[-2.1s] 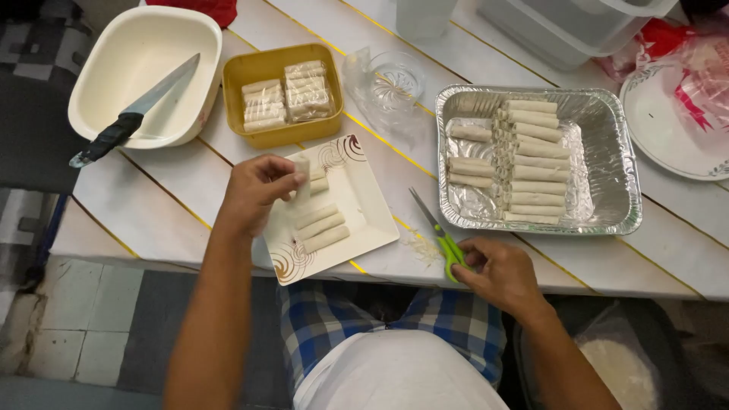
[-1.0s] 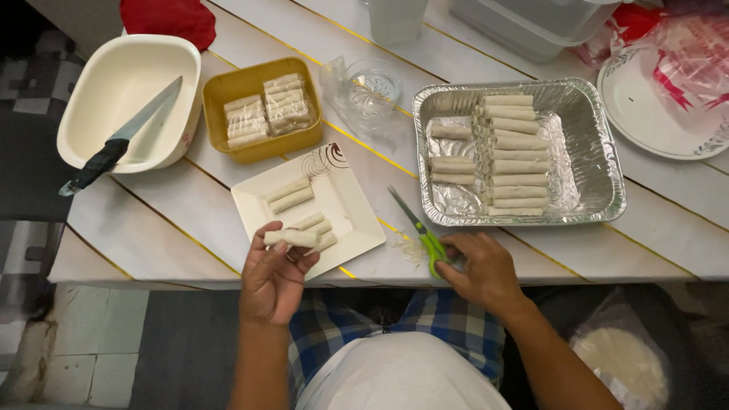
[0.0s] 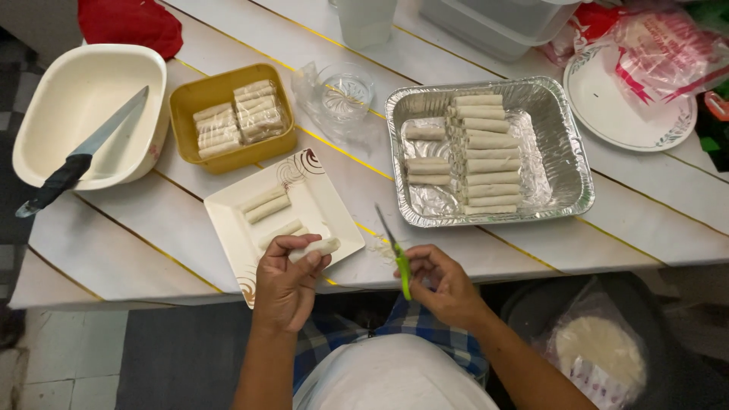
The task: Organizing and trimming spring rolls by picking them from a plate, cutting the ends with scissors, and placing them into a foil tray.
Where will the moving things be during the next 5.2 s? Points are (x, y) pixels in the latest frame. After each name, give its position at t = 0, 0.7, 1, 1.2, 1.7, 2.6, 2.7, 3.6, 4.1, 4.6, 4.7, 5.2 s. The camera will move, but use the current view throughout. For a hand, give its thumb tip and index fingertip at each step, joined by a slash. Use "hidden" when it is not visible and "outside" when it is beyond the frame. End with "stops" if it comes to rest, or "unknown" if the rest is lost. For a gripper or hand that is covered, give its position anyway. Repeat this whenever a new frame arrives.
green-handled scissors: (398, 252) (376, 278) (372, 279) (371, 280) (373, 280) (375, 280) (375, 281) (381, 281) (377, 279) stops
white spring roll: (314, 249) (331, 243) (328, 244) (327, 246) (329, 246) (333, 249) stops
left hand: (316, 254)/(303, 245) (334, 244)/(323, 236) (334, 244)/(323, 239) (334, 245)/(323, 240) (335, 247)/(325, 242) (339, 247)/(328, 242) stops
right hand: (405, 283)/(401, 255) (383, 323)/(367, 290) (377, 321)/(363, 292) (377, 324)/(363, 294) (379, 324)/(365, 297) (380, 324)/(368, 299) (383, 322)/(371, 299) (387, 325)/(371, 300) (382, 324)/(369, 300) (386, 326)/(370, 301) (387, 326)/(371, 301) (378, 330)/(370, 297)

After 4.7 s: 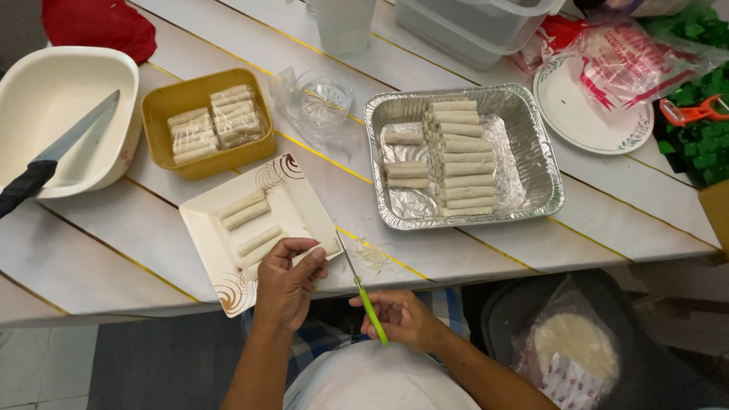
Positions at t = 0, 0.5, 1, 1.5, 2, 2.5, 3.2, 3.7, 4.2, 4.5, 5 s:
green-handled scissors: (359, 286) (357, 287) (356, 287) (356, 287) (368, 279) (363, 281) (358, 284) (367, 277) (381, 251) (385, 239) (387, 237)
white spring roll: (316, 253) (316, 253) (315, 256) (315, 256) (318, 255) (318, 257) (317, 258) (317, 259) (231, 232) (234, 222) (247, 225)
left hand: (321, 251)/(313, 246) (321, 253)/(312, 247) (320, 254)/(312, 249) (321, 254)/(314, 249) (320, 255)/(314, 250) (320, 256)/(316, 251) (322, 256)/(319, 254) (321, 257)/(317, 254) (242, 230)/(231, 222) (241, 222)/(228, 214) (255, 229)/(249, 215)
right hand: (367, 328)/(351, 304) (359, 333)/(351, 300) (358, 329)/(352, 302) (360, 326)/(352, 299) (365, 318)/(359, 292) (366, 322)/(355, 295) (365, 325)/(353, 296) (367, 315)/(359, 291) (397, 287)/(394, 256) (397, 274)/(399, 249) (399, 273)/(399, 247)

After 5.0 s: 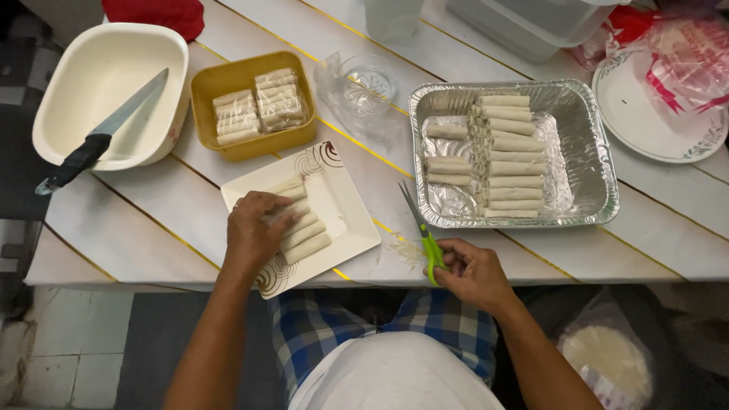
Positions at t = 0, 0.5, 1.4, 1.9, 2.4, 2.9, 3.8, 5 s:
left hand: (295, 216)/(291, 202) (261, 240)/(255, 214) (263, 248)/(262, 225) (257, 252)/(256, 234) (251, 250)/(251, 236) (258, 248)/(253, 237) (279, 241)/(276, 234) (271, 240)/(273, 229)

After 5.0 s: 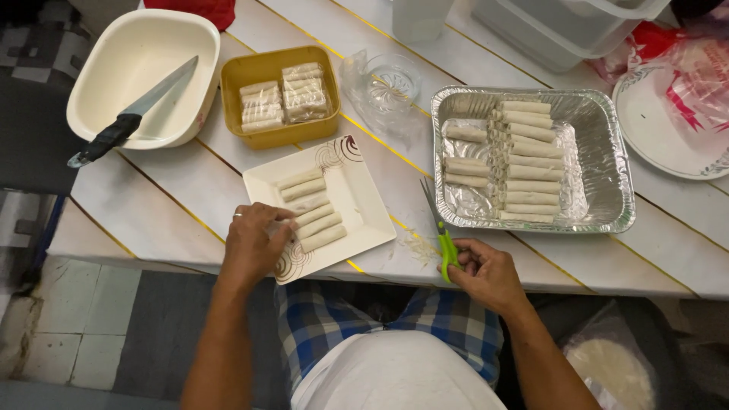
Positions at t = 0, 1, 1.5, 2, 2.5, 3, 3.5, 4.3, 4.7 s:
white spring roll: (313, 214) (313, 214) (313, 214) (313, 214) (321, 211) (319, 209) (316, 201) (317, 197) (332, 211)
left hand: (289, 227)/(291, 216) (310, 220)/(313, 211) (312, 216)/(313, 212) (312, 217)/(315, 212) (316, 220)/(319, 208) (324, 212)/(327, 201) (323, 202)/(324, 192) (289, 191)/(295, 175) (300, 216)/(307, 198)

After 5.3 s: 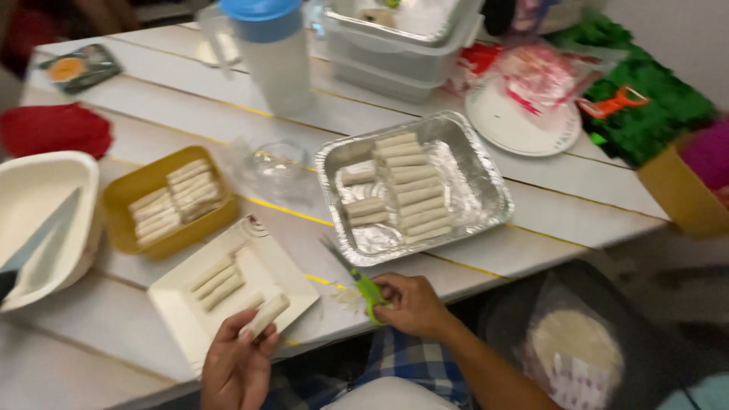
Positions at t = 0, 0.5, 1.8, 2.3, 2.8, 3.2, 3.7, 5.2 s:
green-handled scissors: (362, 282) (370, 264) (373, 273) (368, 269) (375, 277) (363, 304) (351, 320) (358, 322)
white spring roll: (265, 315) (291, 316) (291, 320) (298, 304) (295, 301) (299, 299) (301, 301) (311, 301)
left hand: (246, 335)/(251, 315) (283, 332)/(274, 326) (298, 325)/(290, 307) (304, 308)/(300, 288) (304, 304)/(300, 287) (310, 302)/(304, 284) (313, 302)/(309, 287) (324, 302)/(323, 288)
right hand: (376, 310)/(370, 287) (384, 291)/(381, 265) (379, 305)/(374, 277) (377, 304)/(373, 274) (379, 315)/(375, 284) (371, 344)/(365, 318) (363, 367)/(348, 334) (366, 360)/(354, 336)

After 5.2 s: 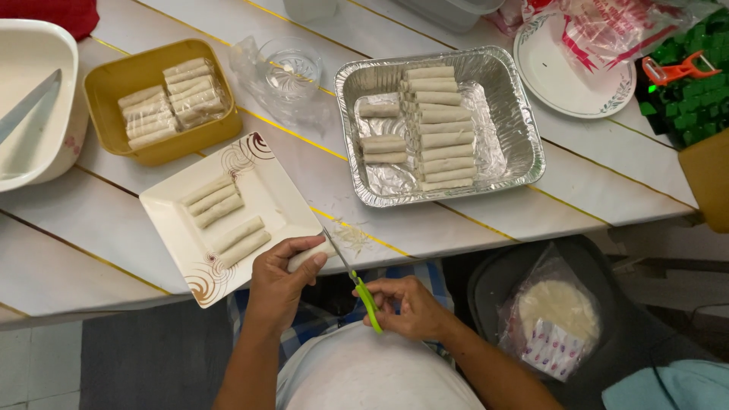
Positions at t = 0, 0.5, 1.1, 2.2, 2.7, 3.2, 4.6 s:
green-handled scissors: (358, 281) (365, 270) (363, 274) (365, 263) (367, 265) (359, 268) (363, 271)
white spring roll: (310, 254) (310, 251) (310, 251) (230, 218) (223, 220) stops
left hand: (323, 256)/(323, 242) (321, 252)/(320, 237) (323, 255)/(319, 238) (238, 224)/(229, 214) (202, 225)/(211, 213) (216, 227)/(214, 228) (209, 231)/(207, 232)
right hand: (363, 321)/(352, 295) (372, 301)/(357, 288) (368, 314)/(355, 293) (374, 304)/(362, 281) (374, 306)/(363, 283) (367, 305)/(355, 287) (369, 313)/(356, 290)

